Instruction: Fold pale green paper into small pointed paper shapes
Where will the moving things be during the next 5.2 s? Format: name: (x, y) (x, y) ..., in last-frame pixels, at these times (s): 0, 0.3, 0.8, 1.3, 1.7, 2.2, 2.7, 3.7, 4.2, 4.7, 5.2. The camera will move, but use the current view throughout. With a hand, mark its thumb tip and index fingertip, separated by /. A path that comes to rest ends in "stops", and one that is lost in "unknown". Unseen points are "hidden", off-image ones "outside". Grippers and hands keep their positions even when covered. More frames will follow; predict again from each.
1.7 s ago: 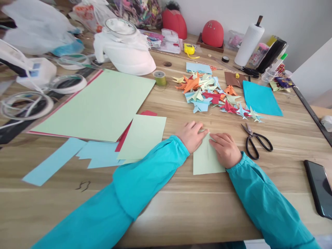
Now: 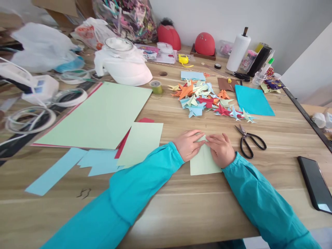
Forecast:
left hand: (200, 147)/(205, 142) (202, 146)/(205, 142) (202, 147)/(206, 142) (203, 147)/(206, 142) (206, 151)/(209, 139) (209, 148)/(208, 134) (208, 150)/(207, 140) (207, 149)/(206, 140) (207, 149)/(206, 141) (206, 148)/(205, 142) (195, 134)/(197, 128)
right hand: (212, 146)/(203, 144) (212, 148)/(206, 147) (216, 149)/(213, 143) (204, 147)/(206, 137) (213, 153)/(214, 146) (209, 154)/(208, 147) (209, 153)/(209, 146) (210, 151)/(210, 142) (208, 148)/(208, 139) (207, 139)/(206, 132) (206, 142)/(202, 138)

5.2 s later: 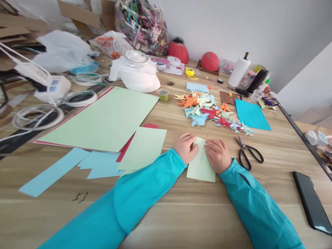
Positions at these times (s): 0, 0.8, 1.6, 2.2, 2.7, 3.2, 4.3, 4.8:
left hand: (197, 143)/(199, 137) (202, 153)/(206, 151) stops
right hand: (207, 151)/(203, 148) (208, 149)/(204, 146) (209, 147)/(205, 143) (209, 147)/(204, 141) (209, 148)/(205, 141) (209, 149)/(203, 139) stops

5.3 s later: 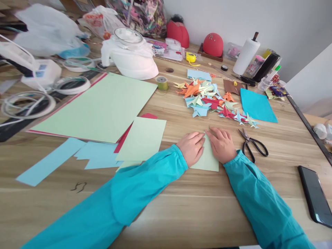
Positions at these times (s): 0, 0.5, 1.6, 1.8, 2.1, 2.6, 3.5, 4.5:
left hand: (204, 147)/(206, 140) (205, 147)/(206, 139) (205, 147)/(208, 138) (205, 148)/(207, 139) (201, 151)/(203, 140) (191, 149)/(195, 144) (209, 141)/(206, 143) (199, 138)/(196, 145)
right hand: (211, 140)/(205, 131) (211, 141)/(204, 131) (211, 141)/(206, 131) (211, 140)/(206, 131) (211, 140)/(206, 130) (211, 141)/(206, 131) (211, 138)/(212, 141) (219, 134)/(220, 137)

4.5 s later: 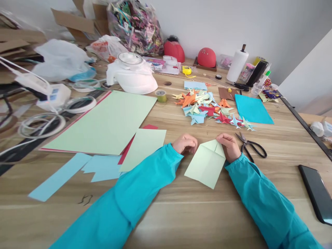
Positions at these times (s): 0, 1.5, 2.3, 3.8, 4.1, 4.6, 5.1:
small pale green folded paper: (206, 163) (192, 176) (194, 183) (200, 178) (197, 178) stops
left hand: (198, 144)/(195, 151) (202, 154)/(200, 157) (207, 156)/(205, 160) (208, 151)/(205, 156) stops
right hand: (216, 139)/(217, 142) (212, 154)/(215, 157) (205, 156)/(210, 160) (211, 152)/(214, 155) (208, 153)/(211, 156) (211, 148)/(212, 154) (208, 153)/(211, 155)

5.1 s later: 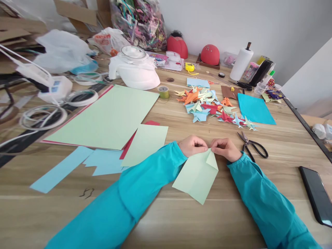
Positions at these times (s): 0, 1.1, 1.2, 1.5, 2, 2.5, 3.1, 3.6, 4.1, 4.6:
small pale green folded paper: (199, 174) (202, 175) (201, 174) (200, 171) (200, 161) (201, 158) (205, 161) (208, 167) (209, 166) (209, 172)
left hand: (209, 151)/(207, 154) (211, 150)/(209, 153) (210, 148)/(209, 151) (210, 145)/(209, 148) (207, 137)/(204, 139) (203, 131)/(200, 133) (206, 134)/(202, 140) (209, 138)/(202, 148) (207, 142)/(205, 148) (209, 147)/(207, 153)
right hand: (210, 152)/(213, 153) (209, 150)/(212, 150) (209, 150)/(211, 150) (208, 150)/(211, 151) (211, 148)/(215, 151) (215, 140)/(217, 149) (210, 144)/(215, 151) (205, 149)/(209, 152) (208, 146)/(211, 150) (208, 146)/(210, 147)

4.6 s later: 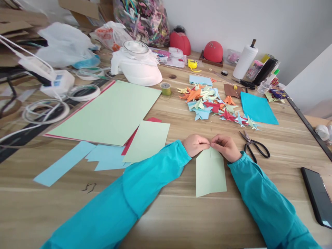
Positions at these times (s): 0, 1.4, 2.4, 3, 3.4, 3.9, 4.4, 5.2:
small pale green folded paper: (211, 171) (194, 159) (211, 144) (210, 151) (210, 154) (209, 154) stops
left hand: (211, 146)/(208, 152) (201, 139)/(200, 143) (200, 129)/(196, 125) (204, 136)/(205, 132) (208, 142)/(209, 140) (208, 142)/(209, 138) stops
right hand: (210, 144)/(212, 145) (219, 147)/(218, 148) (220, 136)/(220, 140) (217, 138)/(218, 143) (215, 140)/(219, 144) (215, 143)/(214, 147) (209, 149)/(205, 143) (214, 154)/(209, 144)

